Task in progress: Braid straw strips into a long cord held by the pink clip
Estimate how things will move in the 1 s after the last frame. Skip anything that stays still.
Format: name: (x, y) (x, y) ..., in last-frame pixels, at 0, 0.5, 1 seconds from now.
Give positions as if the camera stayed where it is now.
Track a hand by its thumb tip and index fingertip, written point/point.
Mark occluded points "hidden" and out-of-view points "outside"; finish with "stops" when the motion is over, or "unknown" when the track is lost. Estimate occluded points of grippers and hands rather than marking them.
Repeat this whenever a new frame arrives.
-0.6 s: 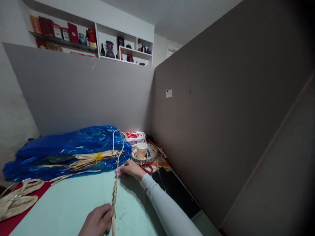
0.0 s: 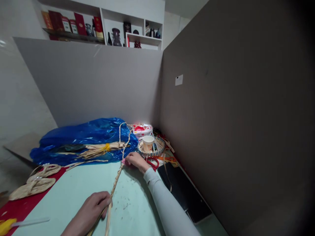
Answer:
braided straw cord: (120, 170) (113, 159) (118, 158)
pink clip: (124, 162) (124, 155) (121, 161)
left hand: (114, 196)/(105, 210) (108, 177)/(101, 187) (113, 168)/(118, 166)

